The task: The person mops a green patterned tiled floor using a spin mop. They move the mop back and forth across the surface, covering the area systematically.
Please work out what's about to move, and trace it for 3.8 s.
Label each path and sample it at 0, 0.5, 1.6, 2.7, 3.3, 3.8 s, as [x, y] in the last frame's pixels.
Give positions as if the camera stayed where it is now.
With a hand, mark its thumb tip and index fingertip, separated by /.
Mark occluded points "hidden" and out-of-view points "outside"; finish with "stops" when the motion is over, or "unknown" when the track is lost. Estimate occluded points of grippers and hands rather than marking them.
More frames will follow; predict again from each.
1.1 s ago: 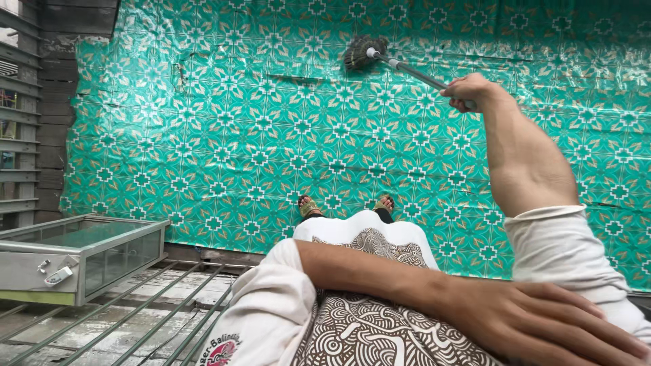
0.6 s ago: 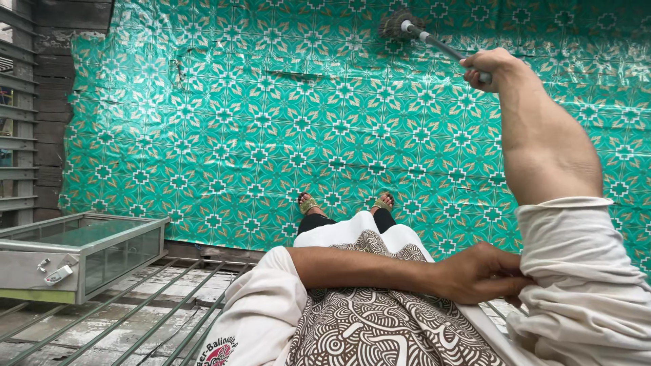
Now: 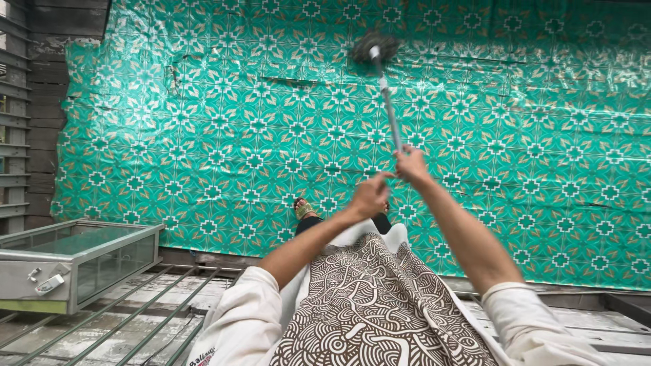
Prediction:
spin mop with grey handle: [388, 100] [329, 115] [383, 116] [361, 107] [367, 105] [370, 88]
left hand: [387, 190]/[392, 178] [329, 182]/[336, 159] [357, 184]/[373, 149] [360, 158]/[364, 150] [363, 152]/[368, 147] [374, 121]/[380, 114]
right hand: [396, 152]/[398, 147] [365, 170]/[365, 159] [378, 176]/[380, 171] [275, 299]/[240, 316] [262, 333]/[227, 322] [315, 158]/[251, 179]

